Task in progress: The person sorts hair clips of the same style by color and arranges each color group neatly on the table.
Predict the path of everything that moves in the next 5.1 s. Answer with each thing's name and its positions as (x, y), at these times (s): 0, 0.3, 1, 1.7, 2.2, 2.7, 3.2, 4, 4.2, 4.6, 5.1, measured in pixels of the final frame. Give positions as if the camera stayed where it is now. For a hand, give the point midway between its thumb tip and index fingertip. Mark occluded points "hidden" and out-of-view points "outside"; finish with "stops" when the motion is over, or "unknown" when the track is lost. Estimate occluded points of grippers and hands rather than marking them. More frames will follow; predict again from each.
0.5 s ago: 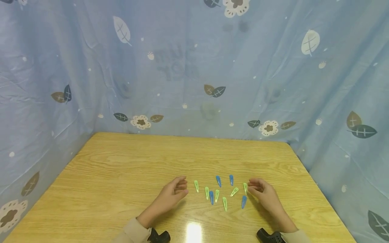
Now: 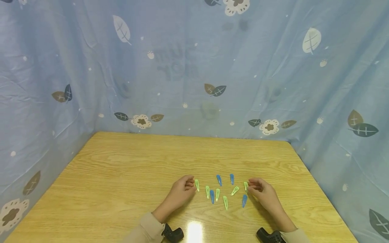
green snap hair clip: (197, 185) (197, 185) (197, 184) (196, 182) (195, 181) (195, 180) (193, 177) (188, 162) (188, 160) (188, 157) (188, 155)
left hand: (196, 183) (197, 183) (198, 185) (196, 184) (195, 182) (195, 181) (193, 178) (188, 161) (189, 158) (189, 155) (188, 155)

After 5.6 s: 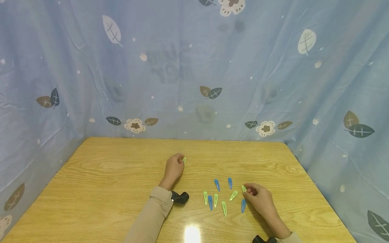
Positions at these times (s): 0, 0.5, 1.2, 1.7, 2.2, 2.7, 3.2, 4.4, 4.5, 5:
green snap hair clip: (244, 189) (244, 189) (245, 188) (243, 184) (231, 176) (216, 169) (200, 163) (188, 161) stops
right hand: (246, 193) (246, 191) (248, 189) (246, 184) (233, 176) (218, 168) (202, 163) (189, 160) stops

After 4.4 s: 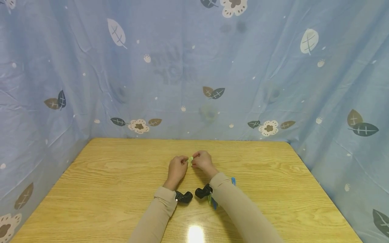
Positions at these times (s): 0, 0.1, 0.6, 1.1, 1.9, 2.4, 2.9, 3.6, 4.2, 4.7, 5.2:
right hand: (193, 160) (193, 161) (193, 162) (195, 163) (204, 168) (222, 178) (239, 189) (243, 192) (240, 193) (240, 194) (243, 192)

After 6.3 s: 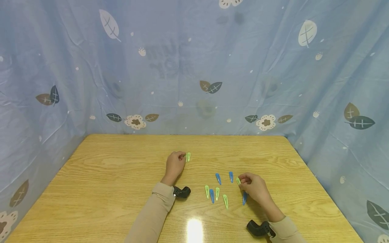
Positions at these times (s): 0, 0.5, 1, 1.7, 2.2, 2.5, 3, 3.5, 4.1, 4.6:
green snap hair clip: (238, 181) (234, 176) (223, 169) (203, 158) (196, 156) (194, 156) stops
right hand: (241, 184) (237, 177) (225, 169) (205, 157) (198, 155) (196, 155) (195, 155) (194, 156) (195, 156) (199, 157)

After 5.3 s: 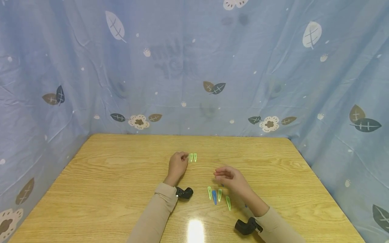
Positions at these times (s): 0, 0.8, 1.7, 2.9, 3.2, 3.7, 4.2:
green snap hair clip: (229, 202) (229, 202) (228, 201) (227, 199) (225, 193) (217, 179) (208, 165)
right hand: (217, 176) (230, 196) (229, 201) (229, 201) (227, 194) (218, 178) (209, 164)

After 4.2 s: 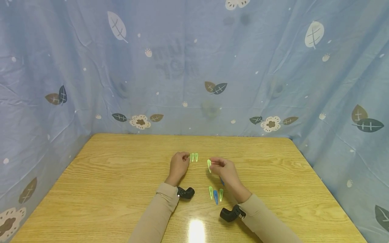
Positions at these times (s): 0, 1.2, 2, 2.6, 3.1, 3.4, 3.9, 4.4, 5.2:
green snap hair clip: (209, 165) (201, 156) stops
right hand: (210, 164) (202, 156) (203, 156) (205, 158) (213, 168) (218, 176) (223, 188) (224, 192) (223, 194)

